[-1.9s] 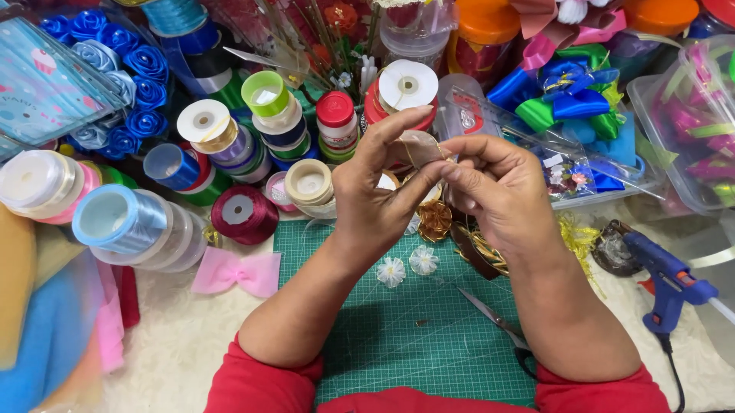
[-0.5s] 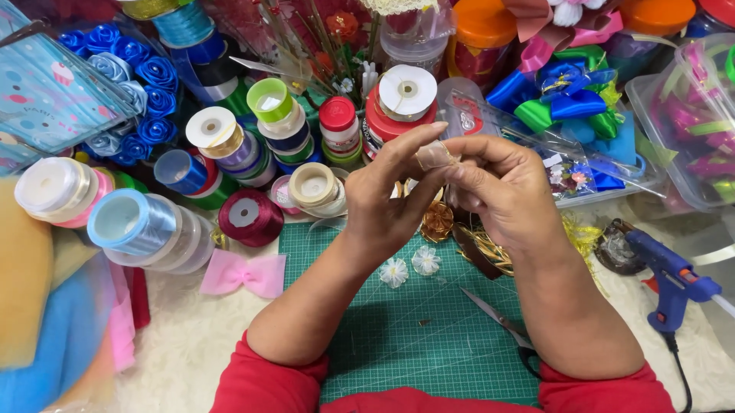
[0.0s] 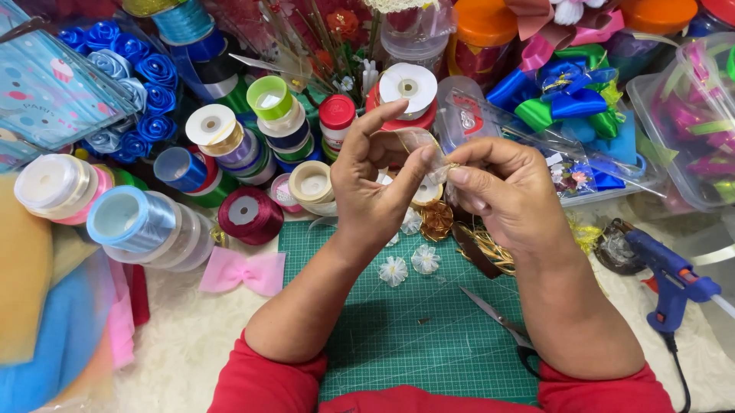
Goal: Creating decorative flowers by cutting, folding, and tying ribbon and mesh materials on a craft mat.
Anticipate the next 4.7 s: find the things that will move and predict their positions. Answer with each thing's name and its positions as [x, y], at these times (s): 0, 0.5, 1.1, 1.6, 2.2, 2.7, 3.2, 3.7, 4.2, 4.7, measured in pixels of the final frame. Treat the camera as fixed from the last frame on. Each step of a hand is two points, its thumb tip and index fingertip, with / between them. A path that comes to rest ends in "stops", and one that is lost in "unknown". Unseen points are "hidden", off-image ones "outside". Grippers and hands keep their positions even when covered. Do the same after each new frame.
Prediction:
left hand: [430, 150]/[403, 105] [441, 156]/[408, 109] [416, 142]/[417, 109] [434, 154]/[409, 104] [437, 153]/[406, 103] [441, 156]/[409, 104] [443, 164]/[423, 116] [431, 152]/[411, 109] [440, 159]/[412, 112] [415, 141]/[427, 107]

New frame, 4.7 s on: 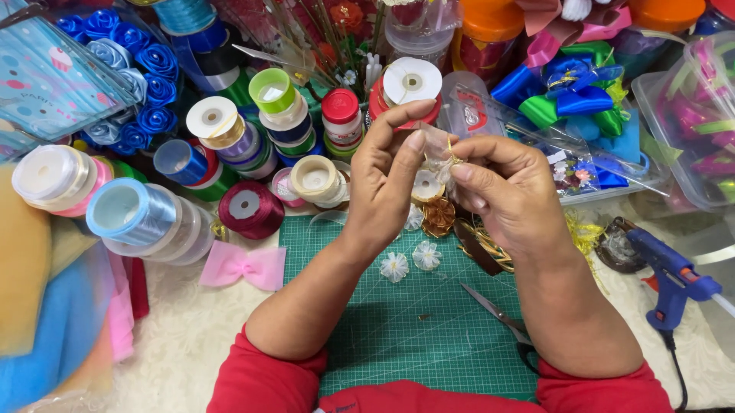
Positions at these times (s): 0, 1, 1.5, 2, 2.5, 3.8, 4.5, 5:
left hand: [422, 135]/[434, 100] [444, 149]/[422, 98] [440, 149]/[412, 93] [441, 152]/[420, 104] [440, 148]/[416, 101] [445, 154]/[416, 97] [438, 145]/[415, 95] [447, 158]/[425, 100]

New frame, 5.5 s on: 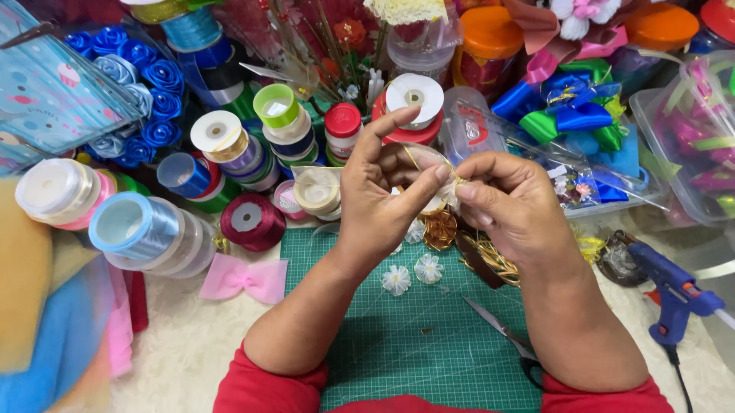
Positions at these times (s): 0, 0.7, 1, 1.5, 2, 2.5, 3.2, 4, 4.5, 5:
left hand: [447, 170]/[415, 111] [443, 169]/[429, 123] [442, 167]/[416, 119] [448, 174]/[434, 132] [443, 172]/[419, 120] [437, 165]/[412, 114] [443, 167]/[412, 117] [439, 164]/[413, 119] [445, 170]/[421, 121] [438, 164]/[411, 118]
right hand: [461, 189]/[456, 178] [464, 184]/[458, 175] [458, 184]/[453, 174] [455, 181]/[449, 166] [453, 182]/[448, 164] [455, 190]/[448, 169] [454, 186]/[448, 167] [457, 181]/[451, 166] [457, 178]/[449, 161] [453, 184]/[445, 166]

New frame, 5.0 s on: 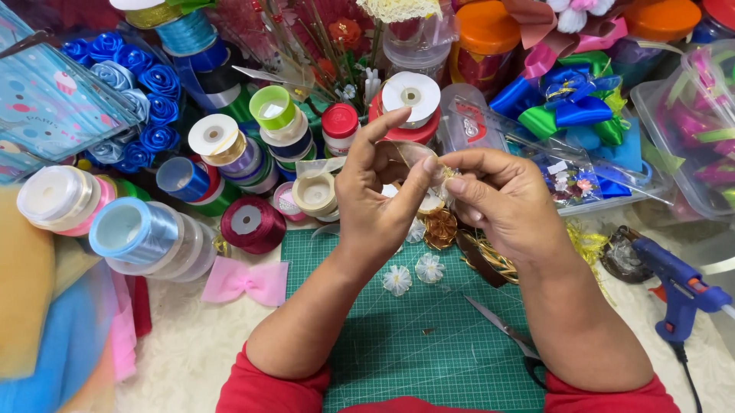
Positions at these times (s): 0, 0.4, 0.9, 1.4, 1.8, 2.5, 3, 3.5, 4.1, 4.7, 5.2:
sheer white gold-edged ribbon: [435, 169] [436, 165] [434, 171] [439, 173] [433, 177] [431, 161] [432, 170] [434, 172] [455, 163] stops
left hand: [434, 161]/[405, 115] [444, 169]/[417, 119] [433, 162]/[404, 111] [437, 164]/[419, 117] [432, 162]/[403, 111] [439, 167]/[414, 115] [430, 162]/[401, 110] [433, 164]/[415, 126] [475, 192]/[462, 158] [456, 166]/[459, 159] [454, 170]/[461, 166]
right hand: [450, 181]/[442, 163] [452, 176]/[442, 162] [452, 184]/[447, 170] [451, 186]/[451, 178] [448, 184]/[450, 178] [452, 176]/[451, 169] [449, 183]/[443, 168] [451, 185]/[448, 172] [465, 166]/[470, 158] [461, 183]/[464, 157] [465, 166]/[466, 153]

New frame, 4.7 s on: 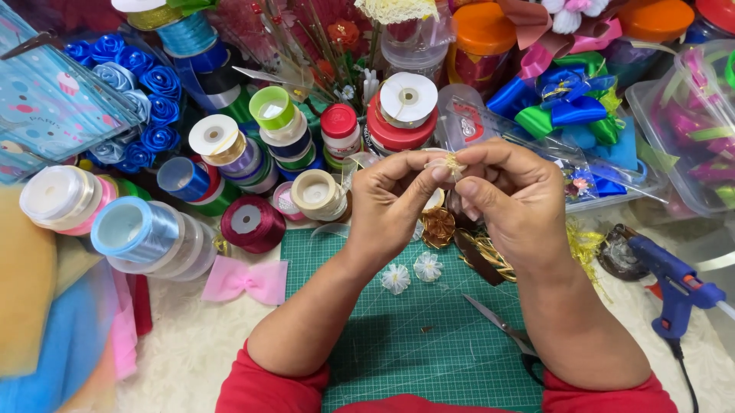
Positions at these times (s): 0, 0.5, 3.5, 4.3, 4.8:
sheer white gold-edged ribbon: [446, 166] [448, 166] [369, 135] [388, 139] [401, 151]
left hand: [452, 165]/[456, 158] [450, 169]/[457, 165] [368, 130]/[367, 134] [385, 140]/[389, 138] [398, 147]/[398, 151]
right hand: [458, 182]/[460, 156] [462, 165]/[463, 153] unknown

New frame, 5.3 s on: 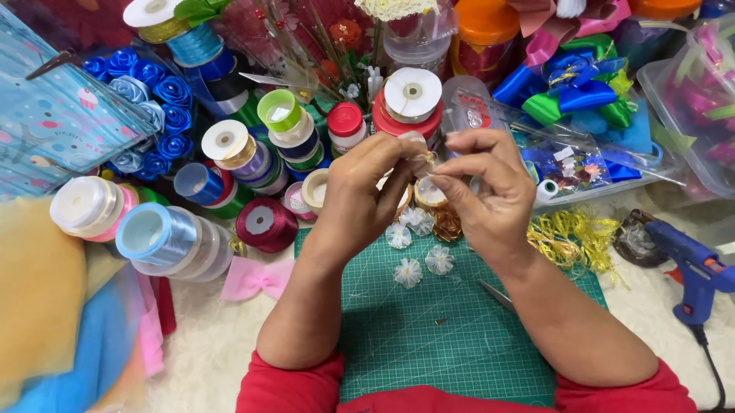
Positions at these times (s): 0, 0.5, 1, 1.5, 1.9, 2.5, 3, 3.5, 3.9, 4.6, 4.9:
sheer white gold-edged ribbon: [420, 154] [419, 153] [440, 184] [441, 194] [434, 192] [431, 203] [441, 194] [448, 194] [450, 196] [449, 195] [442, 188]
gold twist tie: [432, 164] [440, 164] [445, 174] [453, 162] [446, 165] [447, 179] [447, 161] [455, 163] [457, 163] [454, 161] [446, 154]
left hand: [420, 158]/[428, 154] [424, 162]/[431, 161] [439, 182]/[429, 188] [450, 159]/[446, 169] [441, 150]/[437, 163] [446, 172]/[452, 178] [445, 153]/[454, 159] [447, 157]/[455, 165] [451, 159]/[456, 168] [450, 161]/[456, 171] [441, 155]/[447, 165]
right hand: [436, 172]/[440, 171] [449, 170]/[455, 168] [448, 165]/[456, 157] [448, 157]/[453, 164] [451, 157]/[457, 162] [443, 176]/[449, 182] [452, 159]/[455, 159] [457, 164]/[465, 166] [459, 164]/[466, 164] [460, 164]/[461, 160] [450, 158]/[450, 152]

